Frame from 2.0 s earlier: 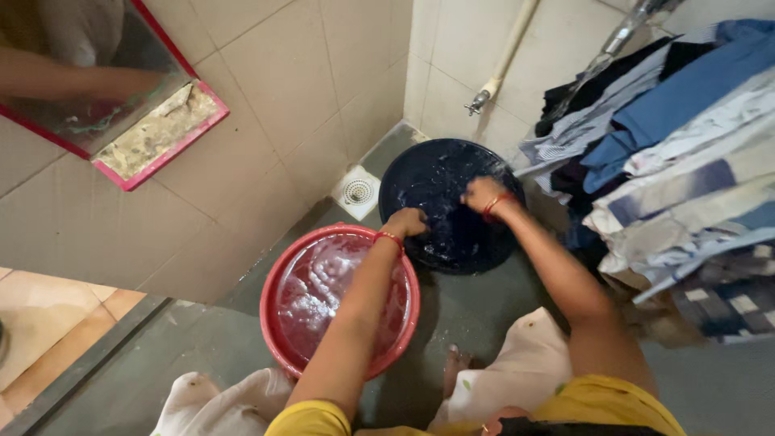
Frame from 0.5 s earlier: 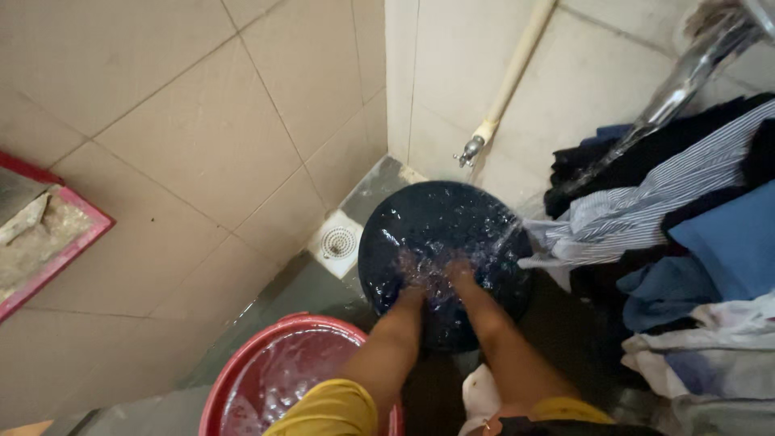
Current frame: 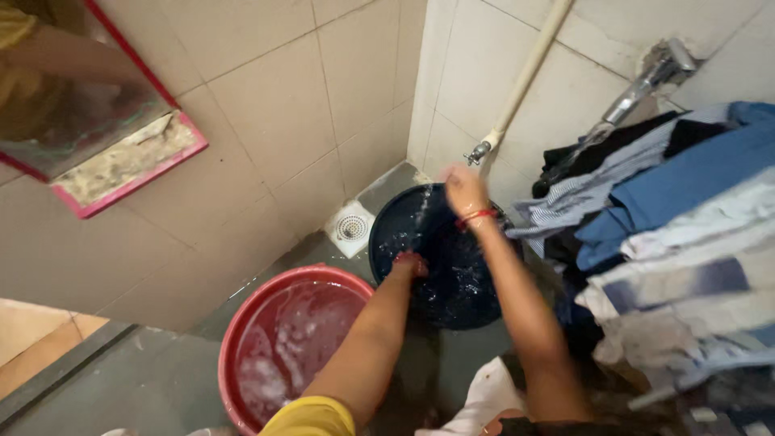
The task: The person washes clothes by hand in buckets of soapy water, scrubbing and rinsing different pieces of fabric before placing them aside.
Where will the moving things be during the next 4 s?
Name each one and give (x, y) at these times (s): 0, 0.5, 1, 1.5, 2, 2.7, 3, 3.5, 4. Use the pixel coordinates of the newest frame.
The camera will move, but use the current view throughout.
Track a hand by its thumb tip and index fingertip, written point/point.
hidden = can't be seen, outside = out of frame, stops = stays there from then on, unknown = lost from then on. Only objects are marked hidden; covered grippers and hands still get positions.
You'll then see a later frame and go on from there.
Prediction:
navy blue drawstring garment: (446, 242) (454, 212) (443, 262) (439, 280) (438, 223) (452, 133) (506, 120) (413, 187) (318, 290)
left hand: (422, 273)/(423, 261) (405, 234)/(403, 196) (435, 276)/(430, 268) (420, 275)/(419, 268) (419, 195)/(423, 184) (465, 221)/(412, 172) (444, 210)/(425, 190) (396, 145)/(405, 147) (318, 266)/(327, 264)
right hand: (448, 173)/(445, 175) (498, 158)/(492, 151) (432, 273)/(444, 269) (440, 276)/(461, 263) (453, 249)/(473, 217) (485, 73)/(482, 52) (573, 54)/(575, 29) (444, 211)/(438, 181) (344, 284)/(331, 265)

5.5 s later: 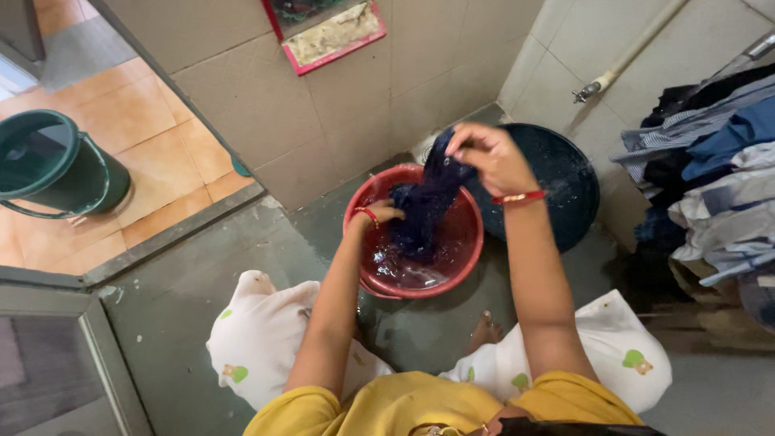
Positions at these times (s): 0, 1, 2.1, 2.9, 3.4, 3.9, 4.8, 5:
navy blue drawstring garment: (426, 200) (426, 220) (479, 159) stops
red plastic bucket: (414, 233) (414, 233) (405, 239) (406, 237) (423, 227) (454, 225) (420, 218) (403, 220)
dark blue plastic basin: (535, 189) (535, 189) (522, 201) (534, 191) stops
left hand: (407, 214)/(401, 204) (409, 248)/(405, 227) (347, 230)/(348, 207) (350, 232)/(354, 203) (366, 222)/(369, 192) (405, 209)/(403, 183) (364, 200)/(370, 175) (345, 205)/(352, 181)
right hand: (457, 162)/(453, 154) (419, 235)/(414, 226) (489, 227)/(489, 225) (456, 213)/(465, 210) (472, 191)/(480, 202) (510, 190)/(510, 199) (484, 197)/(480, 205) (480, 193)/(470, 196)

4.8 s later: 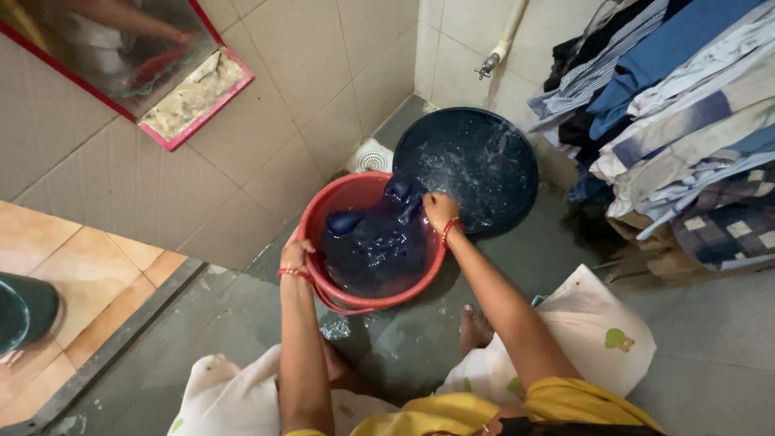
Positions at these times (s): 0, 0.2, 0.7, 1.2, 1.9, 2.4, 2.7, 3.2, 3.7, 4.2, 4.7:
red plastic bucket: (373, 242) (357, 251) (357, 253) (343, 232) (332, 190) (342, 189) (345, 185) (374, 168) (469, 159) (474, 144) (487, 110)
dark blue plastic basin: (466, 171) (466, 171) (463, 179) (471, 216) (458, 265) (451, 291) (452, 291) (452, 291) (452, 291) (443, 308) (434, 300)
left hand: (311, 249)/(308, 221) (295, 262)/(293, 235) (318, 301)/(283, 305) (312, 278)/(296, 268) (290, 224)/(274, 213) (299, 228)/(283, 219) (308, 224)/(277, 214) (340, 198)/(307, 187) (408, 119)/(409, 121) (381, 285)/(362, 265) (380, 240)/(371, 227)
right hand: (426, 193)/(427, 201) (420, 192)/(413, 198) (453, 230)/(453, 232) (437, 268)/(437, 272) (398, 317)/(399, 316) (385, 342)/(390, 344) (402, 208)/(405, 211) (430, 169)/(431, 165) (487, 193)/(497, 194) (533, 137)/(525, 151) (505, 286)/(513, 304)

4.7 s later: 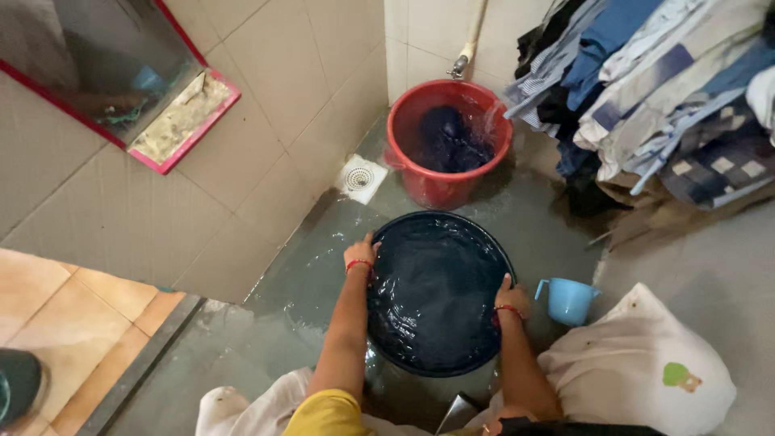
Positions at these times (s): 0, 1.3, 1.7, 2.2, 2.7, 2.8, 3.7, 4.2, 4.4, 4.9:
dark blue plastic basin: (441, 293) (424, 201) (445, 181) (460, 163) (510, 139) (517, 137) (410, 234) (438, 273) (454, 280) (363, 308)
left hand: (380, 242)/(370, 232) (309, 177)/(308, 179) (320, 146)/(325, 148) (340, 98)/(338, 110) (432, 57)/(410, 70) (464, 53)/(435, 64) (322, 257)/(325, 255) (357, 279)/(350, 294) (375, 299)/(371, 313) (368, 317)/(364, 321)
right hand: (507, 269)/(517, 286) (530, 180)/(521, 185) (552, 170)/(534, 173) (556, 174)/(539, 174) (564, 187)/(543, 182) (560, 192)/(541, 187) (490, 207)/(487, 202) (507, 243)/(508, 239) (511, 236)/(516, 226) (422, 337)/(426, 326)

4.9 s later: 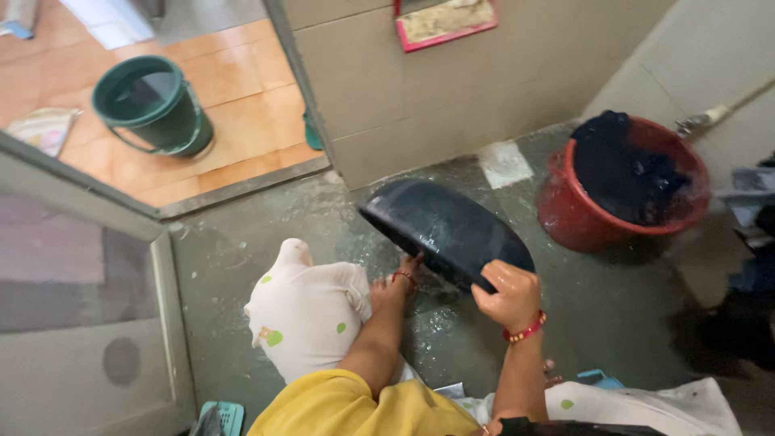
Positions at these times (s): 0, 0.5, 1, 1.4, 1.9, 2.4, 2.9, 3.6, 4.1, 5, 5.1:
navy blue drawstring garment: (624, 170) (624, 170) (624, 170) (624, 170) (624, 170) (624, 170) (603, 183) (565, 196) (615, 212) (597, 208) (574, 213)
red plastic bucket: (626, 182) (626, 182) (626, 182) (626, 182) (626, 182) (597, 190) (623, 199) stops
dark blue plastic basin: (446, 234) (423, 223) (372, 232) (331, 227) (354, 162) stops
left hand: (423, 250)/(415, 250) (383, 225)/(379, 222) (308, 261)/(295, 254) (393, 240)/(383, 214) (567, 220)/(581, 189) (599, 218)/(594, 222) (590, 227)/(587, 229) (578, 205)/(583, 198) (626, 218)/(625, 204) (607, 209)/(595, 199) (582, 206)/(579, 190)
right hand: (477, 282)/(488, 278) (484, 255)/(495, 253) (436, 248)/(445, 252) (393, 239)/(392, 256) outside outside (636, 191)/(647, 190) (581, 215)/(583, 218) (746, 132)/(739, 133) (708, 148)/(736, 130) (663, 185)/(672, 181)

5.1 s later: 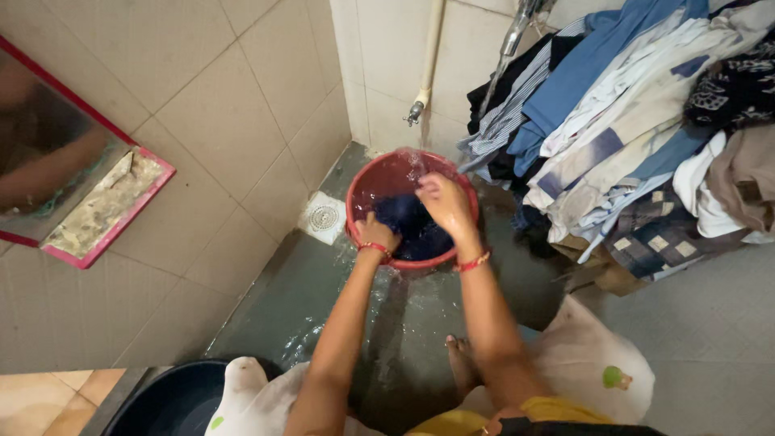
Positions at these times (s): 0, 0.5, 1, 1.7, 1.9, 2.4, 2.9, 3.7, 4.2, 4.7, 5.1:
navy blue drawstring garment: (412, 226) (421, 233) (414, 222) (431, 207) (412, 206) (408, 215) (410, 207) (406, 190) (397, 176) (396, 161) (405, 171)
left hand: (401, 235)/(389, 225) (407, 235)/(396, 231) (386, 200)/(380, 190) (439, 235)/(418, 207) (412, 206)/(409, 190) (410, 186)/(410, 192) (410, 239)/(406, 219) (403, 121)/(404, 119) (420, 133)/(400, 82) (415, 124)/(393, 60) (329, 136)/(321, 111)
right hand: (418, 194)/(422, 184) (473, 235)/(487, 222) (446, 214)/(446, 193) (433, 158)/(445, 152) (426, 177)/(421, 167) (416, 216)/(425, 206) (436, 180)/(447, 183) (422, 209)/(427, 211) (409, 190)/(406, 174) (407, 198)/(407, 177) (481, 122)/(476, 125)

